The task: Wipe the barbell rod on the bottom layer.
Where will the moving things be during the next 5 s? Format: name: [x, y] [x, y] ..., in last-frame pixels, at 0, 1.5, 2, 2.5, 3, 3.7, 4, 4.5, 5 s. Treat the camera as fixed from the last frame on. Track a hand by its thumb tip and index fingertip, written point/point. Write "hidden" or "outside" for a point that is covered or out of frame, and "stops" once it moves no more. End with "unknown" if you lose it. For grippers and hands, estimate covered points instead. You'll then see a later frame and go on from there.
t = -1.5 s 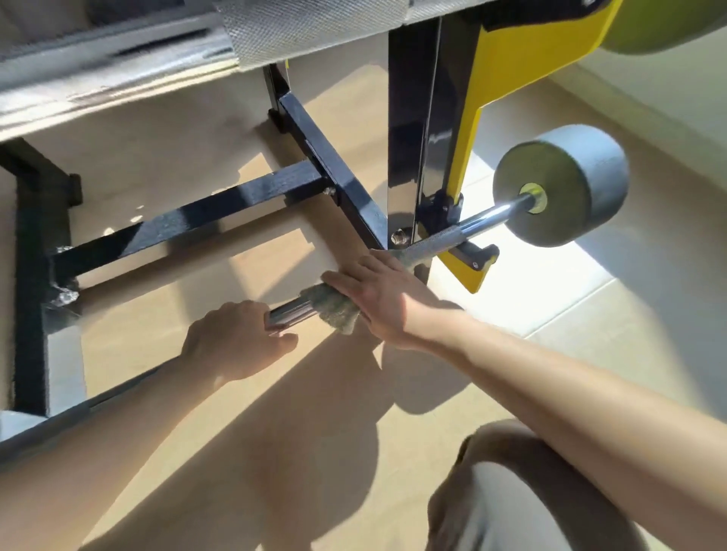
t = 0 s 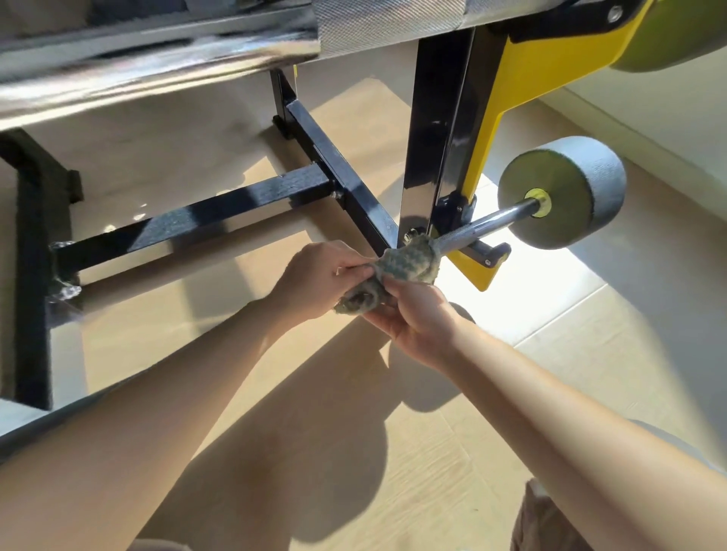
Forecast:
green striped cleaning cloth: [392, 273] [363, 306] [376, 290] [405, 278] [406, 262] [421, 251] [455, 245] [453, 228] [463, 234]
left hand: [369, 271]/[378, 260] [330, 272]/[344, 280] [346, 263]/[358, 271] [382, 235]/[390, 233] [378, 220]/[384, 222] [393, 224]/[402, 218] [432, 215]/[440, 210] [432, 199]/[443, 195] [456, 197]/[462, 194]
right hand: [377, 278]/[372, 280] [367, 353]/[373, 363] [387, 331]/[396, 349] [418, 308]/[427, 329] [424, 294]/[433, 313] [448, 281]/[448, 303] [473, 279]/[471, 291] [478, 256]/[467, 244] [472, 262]/[477, 262]

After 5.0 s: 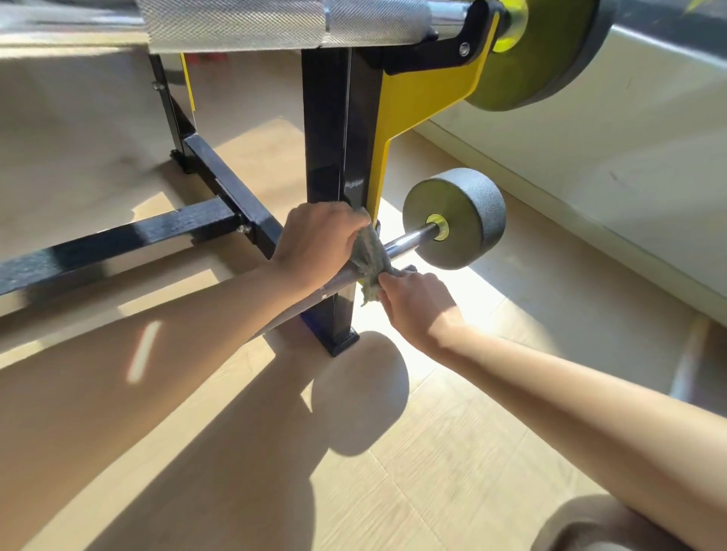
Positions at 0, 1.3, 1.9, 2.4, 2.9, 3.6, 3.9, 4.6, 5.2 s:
green striped cleaning cloth: [370, 259] [324, 277] [351, 336] [322, 339] [318, 322] [323, 319] [282, 273] [276, 338] [255, 281]
left hand: [358, 222]/[365, 219] [278, 249]/[290, 244] [302, 259]/[313, 295] [308, 252]/[326, 302] [280, 280]/[284, 294] [301, 281]/[303, 283] [276, 246]/[276, 243] [259, 292]/[255, 304] [273, 227]/[270, 238]
right hand: [382, 287]/[387, 287] [350, 299]/[346, 303] [376, 330]/[370, 332] [339, 327]/[329, 314] [343, 316]/[333, 295] [349, 268]/[347, 267] [327, 300]/[320, 296] [315, 279]/[310, 286] [298, 320]/[298, 313]

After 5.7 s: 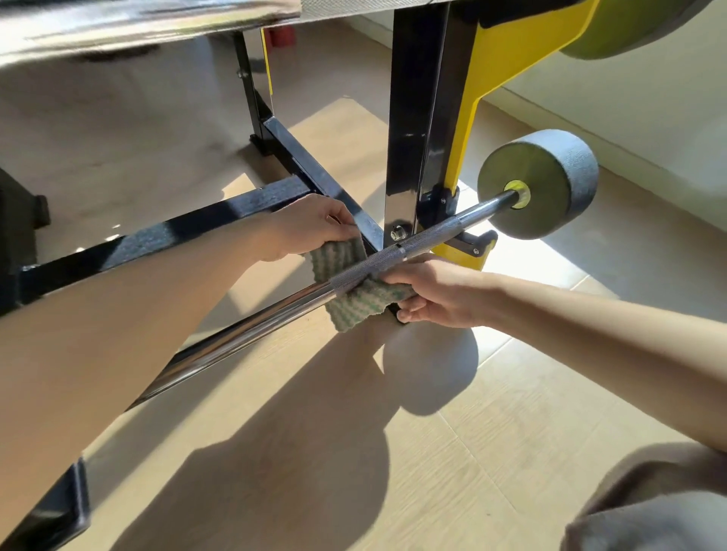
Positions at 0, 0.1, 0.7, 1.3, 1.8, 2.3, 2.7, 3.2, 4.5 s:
green striped cleaning cloth: [354, 290] [353, 269] [347, 295] [410, 272] [428, 241] [449, 221] [446, 242] [253, 259] [58, 465]
left hand: [357, 231]/[352, 237] [357, 223]/[354, 229] [331, 234]/[326, 243] [392, 223]/[394, 228] [432, 205]/[432, 203] [441, 186]/[445, 186] [390, 236]/[397, 228] [276, 246]/[283, 220] outside
right hand: [382, 282]/[383, 285] [367, 303]/[377, 305] [368, 331]/[350, 318] [448, 276]/[431, 267] [456, 255]/[454, 239] [469, 231]/[460, 231] [480, 210]/[468, 222] [291, 263]/[274, 229] [47, 466]/[49, 419]

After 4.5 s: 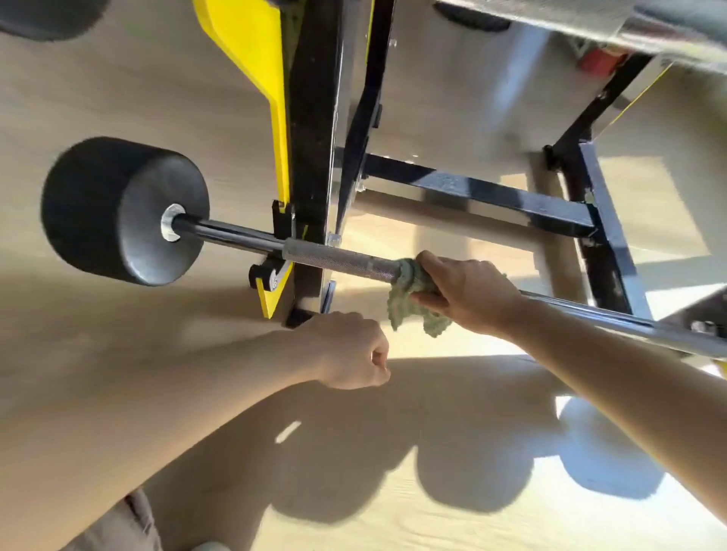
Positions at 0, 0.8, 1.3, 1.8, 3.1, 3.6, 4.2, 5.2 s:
green striped cleaning cloth: [411, 298] [356, 273] [343, 268] [377, 282] [402, 315] [395, 310] [423, 273] [339, 265]
left hand: [390, 370]/[377, 373] [374, 343]/[370, 346] [365, 333]/[361, 336] [367, 294]/[363, 277] [409, 302]/[395, 331] [389, 349]/[355, 356] [425, 325]/[396, 343] [304, 291]/[320, 318]
right hand: [412, 294]/[421, 268] [354, 281]/[366, 256] [346, 275]/[355, 261] [377, 260]/[378, 260] [414, 236]/[407, 238] [406, 238]/[397, 240] [447, 206]/[436, 204] [374, 199]/[362, 195]

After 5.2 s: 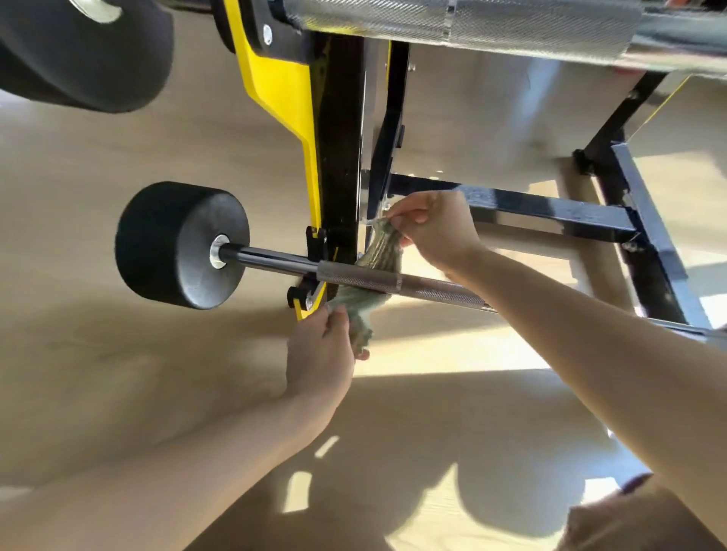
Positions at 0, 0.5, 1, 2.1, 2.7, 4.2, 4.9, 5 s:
green striped cleaning cloth: [369, 284] [340, 291] [337, 284] [343, 252] [374, 265] [371, 271] [376, 284] [372, 287]
chrome barbell with small black weights: [557, 311] [557, 311] [557, 311] [568, 313] [578, 316] [601, 317] [590, 320] [590, 318]
left hand: [338, 310]/[354, 335] [310, 295]/[333, 314] [321, 297]/[341, 315] [352, 303]/[365, 273] [412, 311]/[425, 279] [470, 318]/[471, 280] [361, 264]/[385, 271] [372, 258]/[391, 268]
right hand: [400, 220]/[388, 217] [371, 233]/[355, 234] [355, 227]/[336, 228] [421, 305]/[432, 288] [431, 302]/[446, 297] [474, 325]/[494, 320] [514, 305]/[533, 302] [510, 307]/[530, 306]

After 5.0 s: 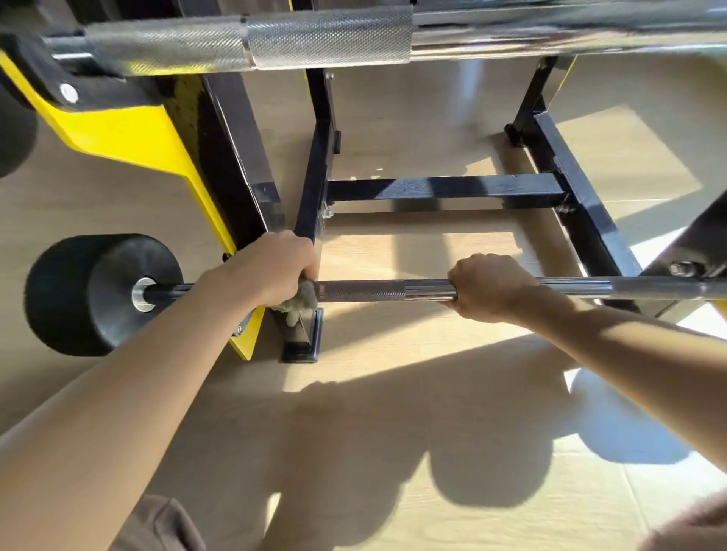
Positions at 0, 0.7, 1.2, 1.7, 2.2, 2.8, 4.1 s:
green striped cleaning cloth: [299, 300] [331, 295] [356, 310] [397, 283] [321, 273] [363, 300] [313, 360]
chrome barbell with small black weights: [509, 289] [503, 288] [505, 289] [502, 290] [498, 290] [498, 290] [468, 297]
left hand: [291, 272]/[315, 278] [352, 284]/[344, 288] [380, 275]/[373, 282] [384, 291]/[400, 266] [317, 260]/[329, 254] [357, 310]/[341, 331] [309, 333]/[315, 336]
right hand: [437, 292]/[457, 287] [451, 316]/[464, 307] [443, 290]/[462, 283] [443, 315]/[466, 306] [389, 305]/[381, 270] [362, 266]/[350, 276] [352, 320]/[368, 308]

